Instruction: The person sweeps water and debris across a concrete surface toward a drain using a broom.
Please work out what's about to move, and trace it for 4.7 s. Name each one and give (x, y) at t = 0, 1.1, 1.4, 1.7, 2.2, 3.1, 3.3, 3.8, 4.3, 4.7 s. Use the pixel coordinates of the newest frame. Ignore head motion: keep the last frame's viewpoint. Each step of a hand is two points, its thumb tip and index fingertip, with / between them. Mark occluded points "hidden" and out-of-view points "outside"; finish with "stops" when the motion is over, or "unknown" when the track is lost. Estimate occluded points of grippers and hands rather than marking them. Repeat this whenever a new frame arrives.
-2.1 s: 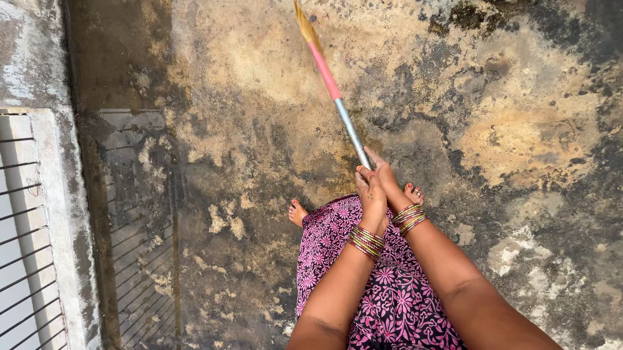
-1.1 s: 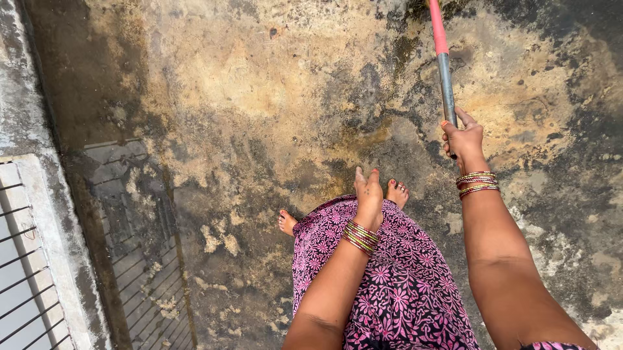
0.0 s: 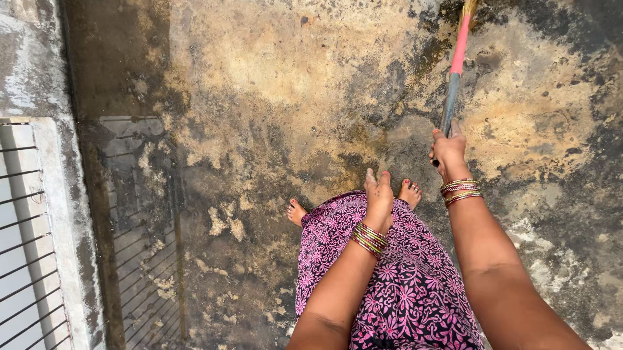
grass broom with pink and silver handle: (457, 70) (412, 87) (470, 70) (543, 74) (556, 66) (531, 37) (586, 61) (519, 48) (601, 73) (531, 51)
left hand: (386, 172)/(370, 168) (375, 189)/(359, 184) (393, 190)/(378, 182) (420, 182)/(401, 171) (455, 171)/(432, 162) (458, 167)/(432, 159) (459, 166)/(435, 158) (459, 169)/(443, 161) (467, 173)/(453, 164) (469, 175)/(455, 165)
right hand: (433, 132)/(440, 122) (420, 151)/(427, 141) (464, 143)/(476, 131) (511, 149)/(521, 143) (530, 128)/(530, 123) (500, 120)/(512, 107) (530, 129)/(538, 120) (510, 121)/(513, 109) (554, 125)/(553, 120) (513, 128)/(521, 118)

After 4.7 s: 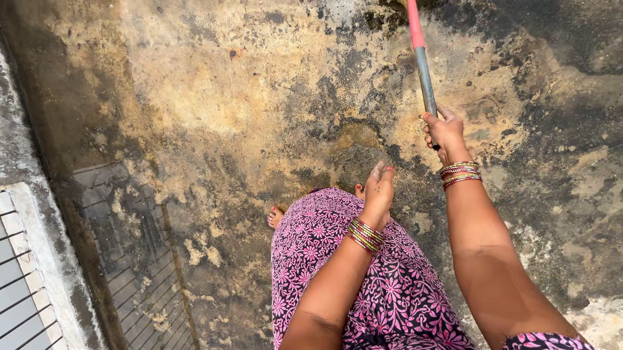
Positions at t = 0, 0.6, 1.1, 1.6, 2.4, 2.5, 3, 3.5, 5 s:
grass broom with pink and silver handle: (419, 46) (388, 104) (487, 56) (409, 50) (239, 155) (230, 183) (257, 148) (339, 97) (362, 67)
left hand: (390, 169)/(383, 162) (378, 170)/(372, 162) (379, 177)/(371, 169) (387, 167)/(379, 159) (302, 192)/(294, 197) (288, 201)/(287, 203) (290, 197)/(290, 194) (310, 193)/(304, 186) (352, 159)/(340, 155)
right hand: (425, 117)/(433, 106) (375, 160)/(373, 164) (456, 113)/(455, 115) (414, 119)/(415, 117) (293, 201)/(300, 200) (283, 211)/(280, 194) (297, 195)/(298, 183) (354, 163)/(363, 147) (360, 136)/(364, 129)

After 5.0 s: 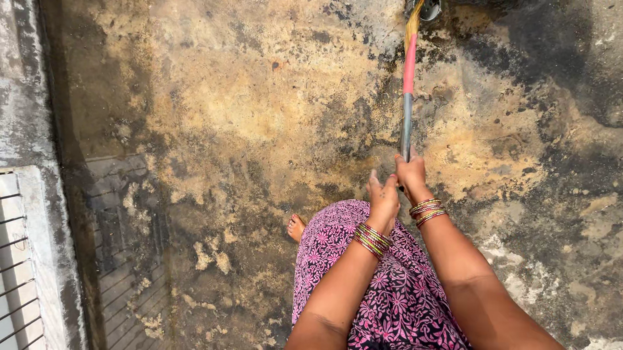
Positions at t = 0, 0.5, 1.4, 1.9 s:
grass broom with pink and silver handle: (408, 90) (280, 136) (454, 86) (477, 81)
left hand: (393, 177)/(377, 172) (335, 185)/(316, 181) (415, 185)/(393, 174) (434, 180)/(411, 171)
right hand: (397, 156)/(400, 149) (316, 181)/(315, 168) (444, 155)/(454, 142) (465, 143)/(471, 132)

